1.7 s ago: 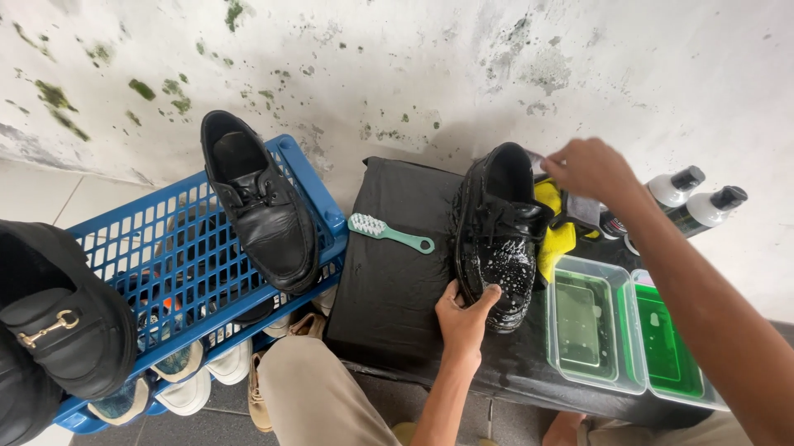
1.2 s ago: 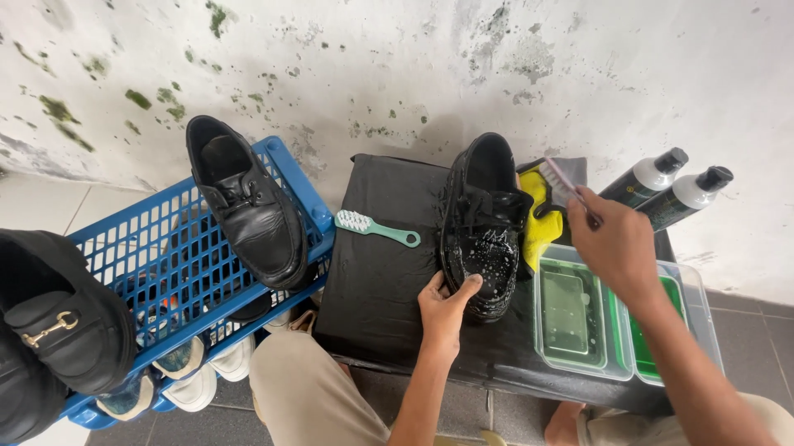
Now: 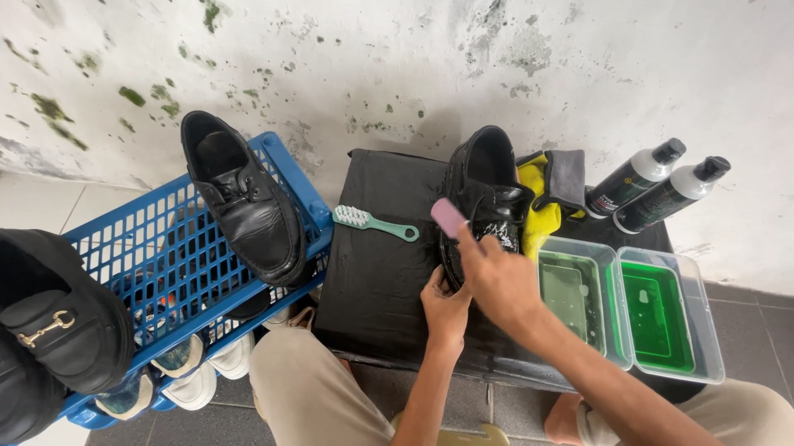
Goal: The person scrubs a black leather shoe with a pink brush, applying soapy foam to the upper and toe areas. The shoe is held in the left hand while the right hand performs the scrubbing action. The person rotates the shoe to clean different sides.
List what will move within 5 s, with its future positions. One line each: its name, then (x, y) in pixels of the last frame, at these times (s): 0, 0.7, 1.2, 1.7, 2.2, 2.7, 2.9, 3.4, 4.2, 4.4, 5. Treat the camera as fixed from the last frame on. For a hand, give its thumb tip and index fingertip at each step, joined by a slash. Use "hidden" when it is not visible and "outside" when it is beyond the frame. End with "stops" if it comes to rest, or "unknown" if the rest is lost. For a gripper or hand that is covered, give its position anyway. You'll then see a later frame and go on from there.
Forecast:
soapy black leather lace-up shoe: (486, 213) (483, 212) (476, 223) (480, 212) (479, 228) (475, 207) (478, 226) (479, 221) (489, 217) (488, 217) (473, 220)
pink brush: (458, 228) (457, 229) (482, 196) (437, 265) (466, 201) (460, 230) (461, 200) (447, 172) (517, 118) (537, 146) (532, 159)
left hand: (480, 269)/(451, 260) (482, 265)/(454, 256) (488, 268)/(460, 258) (477, 273)/(454, 264) (485, 268)/(461, 256) (484, 267)/(461, 256) (484, 268)/(462, 257) (479, 270)/(469, 257) (481, 268)/(470, 256) (480, 268)/(469, 256) (456, 272)/(439, 258)
right hand: (469, 249)/(460, 229) (468, 248)/(470, 248) (489, 216)/(491, 204) (455, 271)/(453, 268) (484, 209)/(497, 214) (479, 232)/(477, 236) (479, 209)/(472, 205) (467, 161)/(473, 178) (521, 119)/(557, 136) (541, 150)/(572, 177) (544, 175)/(536, 156)

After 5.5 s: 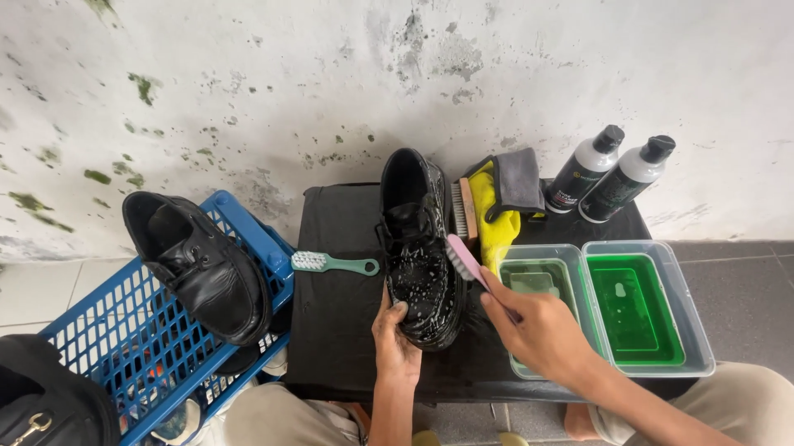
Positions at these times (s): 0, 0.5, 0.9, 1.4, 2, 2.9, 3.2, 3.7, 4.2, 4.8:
soapy black leather lace-up shoe: (419, 248) (419, 246) (425, 242) (434, 239) (424, 224) (420, 230) (422, 229) (429, 241) (427, 256) (431, 255)
pink brush: (475, 270) (456, 317) (459, 291) (432, 299) (396, 250) (400, 264) (397, 259) (400, 283) (408, 238) (404, 239)
left hand: (403, 304)/(397, 272) (406, 307)/(393, 275) (412, 301)/(390, 272) (427, 296)/(406, 279) (436, 296)/(418, 278) (442, 300)/(421, 281) (438, 299)/(419, 282) (436, 299)/(412, 282) stops
right hand: (488, 304)/(481, 272) (476, 352)/(469, 324) (481, 323)/(472, 291) (451, 333)/(441, 300) (415, 259)/(406, 246) (416, 268)/(433, 268) (416, 269)/(438, 270) (419, 283)/(427, 281) (431, 249)/(426, 235) (419, 253)/(449, 243)

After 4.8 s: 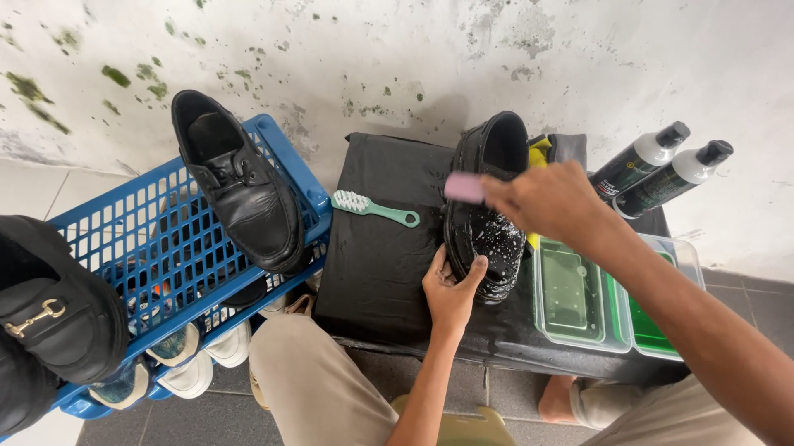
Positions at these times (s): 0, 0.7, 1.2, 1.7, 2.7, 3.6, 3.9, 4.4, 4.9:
soapy black leather lace-up shoe: (484, 213) (498, 201) (498, 201) (499, 199) (495, 199) (489, 189) (487, 183) (485, 191) (483, 203)
pink brush: (474, 188) (589, 271) (574, 274) (569, 277) (590, 279) (480, 210) (480, 203) (466, 214) (472, 165)
right hand: (491, 202)/(516, 200) (589, 290)/(596, 273) (577, 291)/(582, 278) (572, 298)/(577, 284) (603, 312)/(604, 272) (497, 234)/(492, 216) (498, 229)/(494, 207) (480, 240)/(470, 206) (482, 163)/(477, 155)

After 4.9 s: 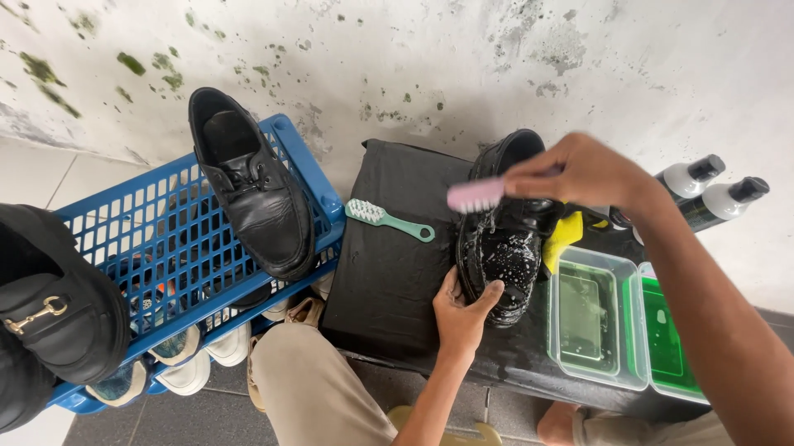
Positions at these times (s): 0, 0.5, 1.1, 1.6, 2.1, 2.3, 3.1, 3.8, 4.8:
pink brush: (496, 191) (499, 131) (470, 195) (477, 190) (505, 138) (515, 123) (592, 209) (544, 232) (546, 252)
right hand: (508, 190)/(502, 180) (510, 130)/(540, 160) (453, 209)/(508, 182) (486, 184)/(519, 195) (513, 132)/(542, 162) (524, 119)/(555, 146) (607, 227)/(589, 254) (543, 260)/(552, 238) (546, 282)/(553, 261)

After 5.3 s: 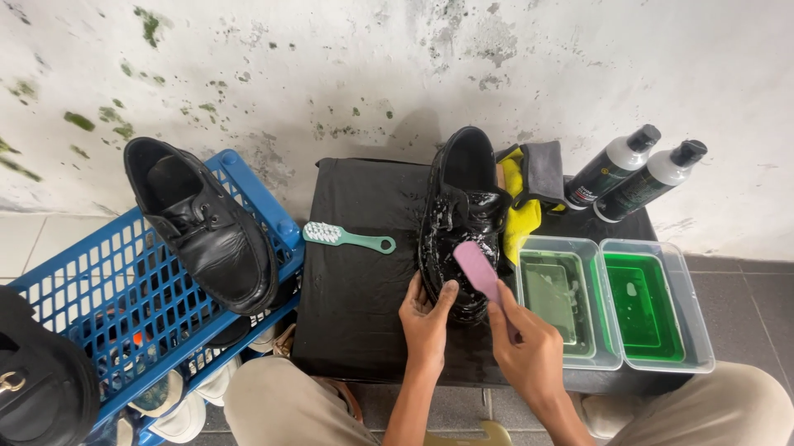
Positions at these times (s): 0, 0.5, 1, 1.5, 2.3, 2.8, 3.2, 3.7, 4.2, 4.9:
pink brush: (485, 280) (504, 243) (508, 237) (490, 287) (498, 291) (521, 299) (514, 303) (475, 325) (469, 281) (510, 255)
left hand: (453, 286)/(420, 269) (455, 286)/(429, 264) (457, 286)/(429, 265) (454, 287)/(429, 264) (450, 287)/(421, 269) (454, 292)/(435, 264) (455, 288)/(443, 267) (451, 290)/(442, 269) (460, 291)/(438, 267) (463, 293)/(444, 266)
right hand: (491, 312)/(498, 282) (509, 269)/(516, 246) (515, 265)/(519, 245) (505, 311)/(505, 292) (515, 309)/(509, 293) (539, 326)/(526, 321) (524, 338)/(512, 324) (480, 358)/(480, 337) (487, 297)/(478, 281) (524, 278)/(522, 251)

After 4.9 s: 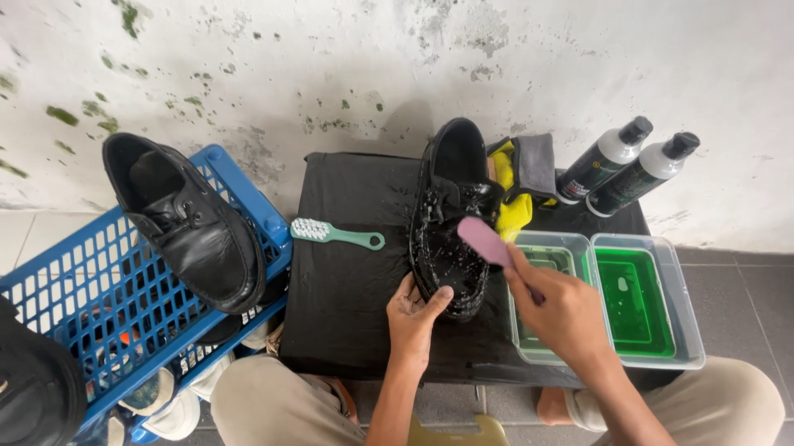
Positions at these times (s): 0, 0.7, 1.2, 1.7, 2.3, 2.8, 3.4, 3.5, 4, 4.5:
soapy black leather lace-up shoe: (453, 218) (451, 219) (452, 217) (440, 209) (438, 226) (439, 222) (448, 220) (447, 220) (450, 219) (454, 220)
pink brush: (496, 250) (487, 256) (448, 289) (423, 222) (416, 133) (467, 113) (498, 162) (497, 180) (506, 276) (489, 271)
right hand: (510, 274)/(508, 247) (498, 282)/(500, 258) (469, 311)/(458, 279) (437, 231)/(441, 211) (436, 136)/(458, 155) (481, 113)/(506, 131) (505, 171)/(516, 200) (505, 188)/(530, 213) (518, 310)/(509, 288) (510, 297)/(499, 278)

